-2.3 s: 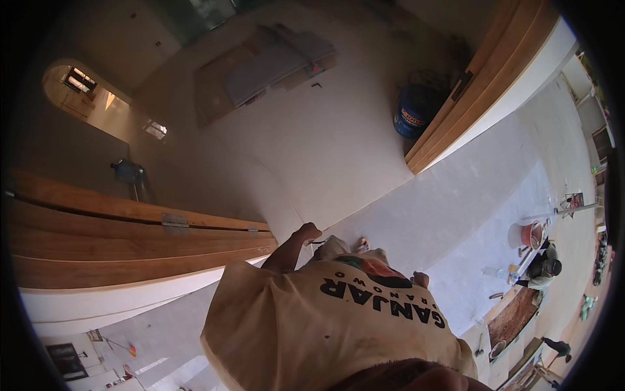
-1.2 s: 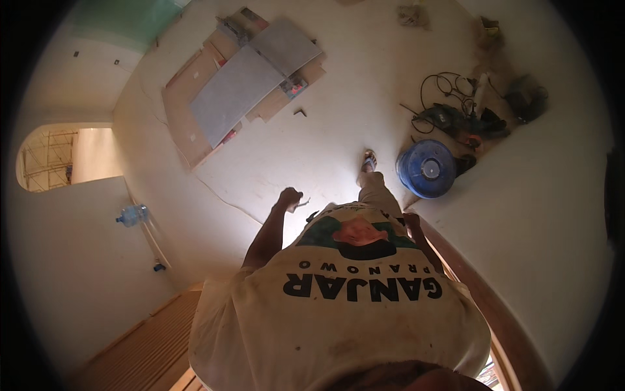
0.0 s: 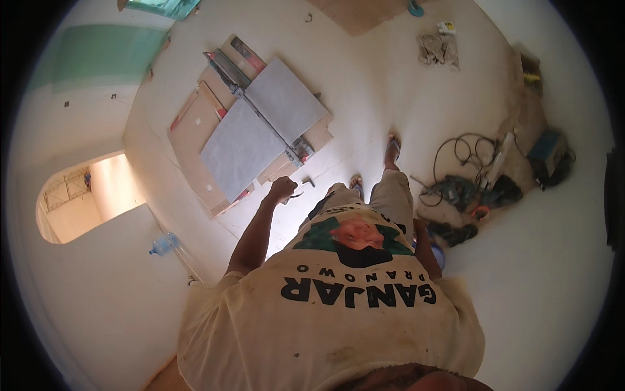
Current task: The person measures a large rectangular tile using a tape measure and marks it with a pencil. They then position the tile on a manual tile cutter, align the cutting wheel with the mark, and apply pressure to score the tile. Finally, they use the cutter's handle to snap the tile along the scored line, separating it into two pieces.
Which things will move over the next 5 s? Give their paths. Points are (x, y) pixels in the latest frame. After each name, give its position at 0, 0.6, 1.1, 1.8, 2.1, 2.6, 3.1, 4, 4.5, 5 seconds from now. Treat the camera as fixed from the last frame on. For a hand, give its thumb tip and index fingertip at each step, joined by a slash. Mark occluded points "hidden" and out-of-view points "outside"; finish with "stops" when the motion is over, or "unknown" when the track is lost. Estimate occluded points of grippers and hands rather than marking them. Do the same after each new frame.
tape measure with wrist strap: (286, 197) (318, 175) (304, 119) (326, 91) (305, 87) (299, 87) (268, 78) (279, 84) (283, 82) (289, 76)
left hand: (295, 185)/(293, 189) (321, 169)/(320, 169) (307, 108)/(306, 116) (325, 87)/(323, 89) (306, 81)/(306, 82) (298, 80)/(297, 83) (271, 70)/(271, 75) (280, 80)/(281, 80) (286, 76)/(285, 76) (289, 71)/(290, 72)
right hand: (411, 221)/(409, 226) (436, 135)/(440, 141) (420, 59)/(421, 60) (422, 15)/(425, 16) (417, 10)/(421, 11) (391, 9)/(393, 10) (327, 15)/(327, 15) (345, 10)/(344, 10) (358, 6)/(357, 5) (365, 2)/(362, 2)

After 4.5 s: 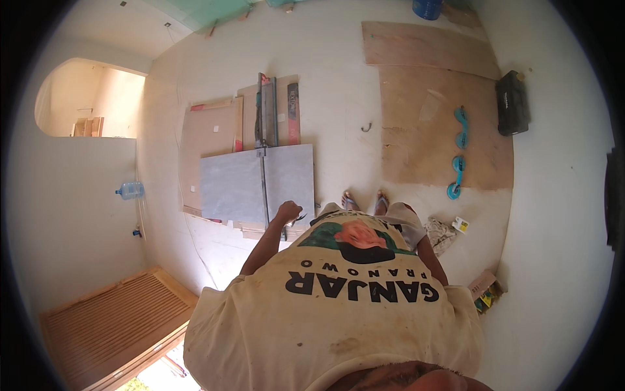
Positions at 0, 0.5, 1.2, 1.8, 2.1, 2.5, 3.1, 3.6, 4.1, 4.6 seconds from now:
tape measure with wrist strap: (292, 219) (300, 217) (297, 211) (296, 209) (297, 211) (295, 214) (301, 212) (310, 216) (320, 215) (324, 217)
left hand: (297, 215)/(298, 212) (303, 212)/(303, 212) (309, 203)/(305, 207) (307, 201)/(303, 205) (308, 204)/(302, 207) (304, 205)/(302, 209) (306, 207)/(305, 207) (311, 212)/(312, 212) (324, 209)/(322, 209) (327, 211)/(324, 210)
right hand: (394, 221)/(394, 215) (400, 225)/(401, 218) (454, 237)/(452, 237) (453, 214)/(452, 207) (447, 215)/(447, 208) (412, 246)/(411, 245) (411, 232)/(408, 230) (420, 229)/(420, 230) (429, 211)/(431, 212) (434, 181)/(436, 180)

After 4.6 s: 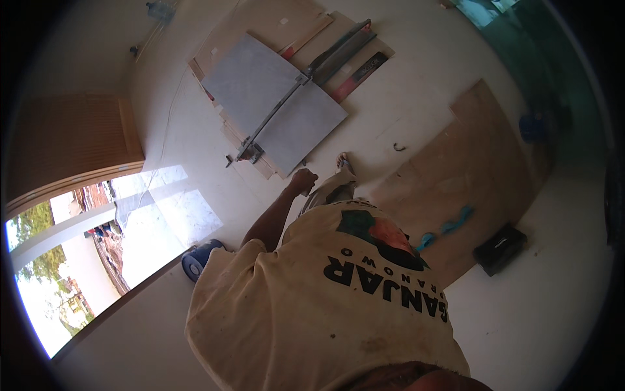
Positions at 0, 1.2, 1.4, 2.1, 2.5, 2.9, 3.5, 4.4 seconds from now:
tape measure with wrist strap: (307, 189) (370, 145) (376, 67) (342, 29) (321, 51) (312, 88) (318, 93) (312, 86)
thin pencil: hidden hidden (355, 112) hidden hidden hidden (342, 138) (349, 135)
left hand: (313, 186)/(312, 183) (361, 133)/(365, 137) (358, 107)/(363, 109) (399, 61)/(400, 65) (386, 77)/(388, 77) (351, 140)/(342, 147) (345, 126)/(336, 129) (353, 138)/(351, 138)
right hand: (406, 243)/(408, 244) (407, 60)/(407, 64) (377, 72)/(370, 73) (342, 33)/(340, 37) (323, 54)/(318, 55) (316, 90)/(309, 91) (321, 94)/(314, 96) (311, 88)/(307, 91)

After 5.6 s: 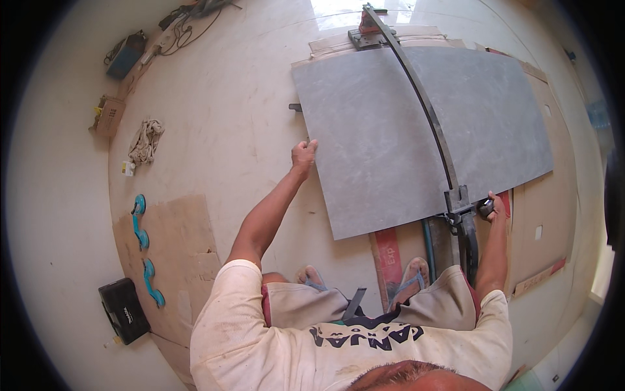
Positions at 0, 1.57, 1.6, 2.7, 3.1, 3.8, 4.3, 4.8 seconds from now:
tape measure with wrist strap: (485, 207) (482, 215) (482, 214) (480, 212) (494, 209) (380, 174) (371, 156) (344, 140)
thin pencil: (308, 142) (279, 163) (278, 163) (263, 166) (259, 158) (349, 142) (377, 127) (368, 105)
left hand: (315, 141)/(312, 151) (285, 164)/(282, 173) (285, 163)/(282, 173) (267, 166)/(267, 176) (262, 161)/(265, 164) (356, 142)/(353, 138) (384, 166)/(367, 140) (344, 141)/(354, 132)
right hand: (488, 189)/(483, 191) (475, 200)/(470, 204) (476, 200)/(470, 203) (474, 197)/(470, 202) (493, 190)/(491, 193) (374, 154)/(366, 148) (369, 135)/(363, 137) (372, 114)/(367, 120)

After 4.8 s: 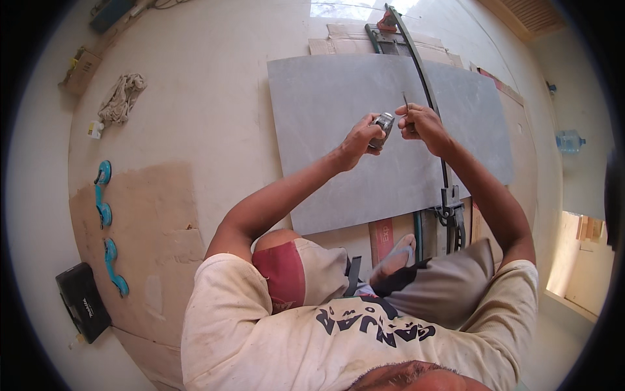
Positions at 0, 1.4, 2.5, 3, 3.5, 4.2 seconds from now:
tape measure with wrist strap: (381, 129) (246, 79) stops
thin pencil: (406, 105) (382, 62) (379, 64) (374, 63) stops
left hand: (385, 131)/(387, 124) (262, 73)/(250, 77) stops
right hand: (409, 113)/(401, 116) (379, 65)/(376, 70) (378, 67)/(379, 62) (375, 66)/(375, 61) stops

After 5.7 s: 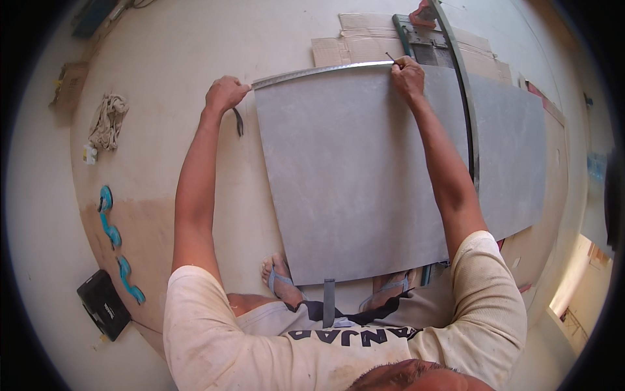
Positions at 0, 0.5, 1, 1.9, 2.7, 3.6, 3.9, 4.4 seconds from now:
thin pencil: (393, 60) (395, 57) (429, 79) (418, 75) (409, 84) (396, 77) (398, 69) (402, 82)
left hand: (249, 90)/(241, 92) (250, 90)/(240, 93) (250, 89)/(243, 98) (250, 86)/(252, 83) (247, 87)/(249, 84) stops
right hand: (397, 68)/(397, 67) (396, 64)/(397, 60) (428, 73)/(427, 72) (414, 84)/(416, 77) (405, 79)/(405, 78) (397, 76)/(397, 75) (398, 71)/(397, 71) (402, 81)/(402, 80)

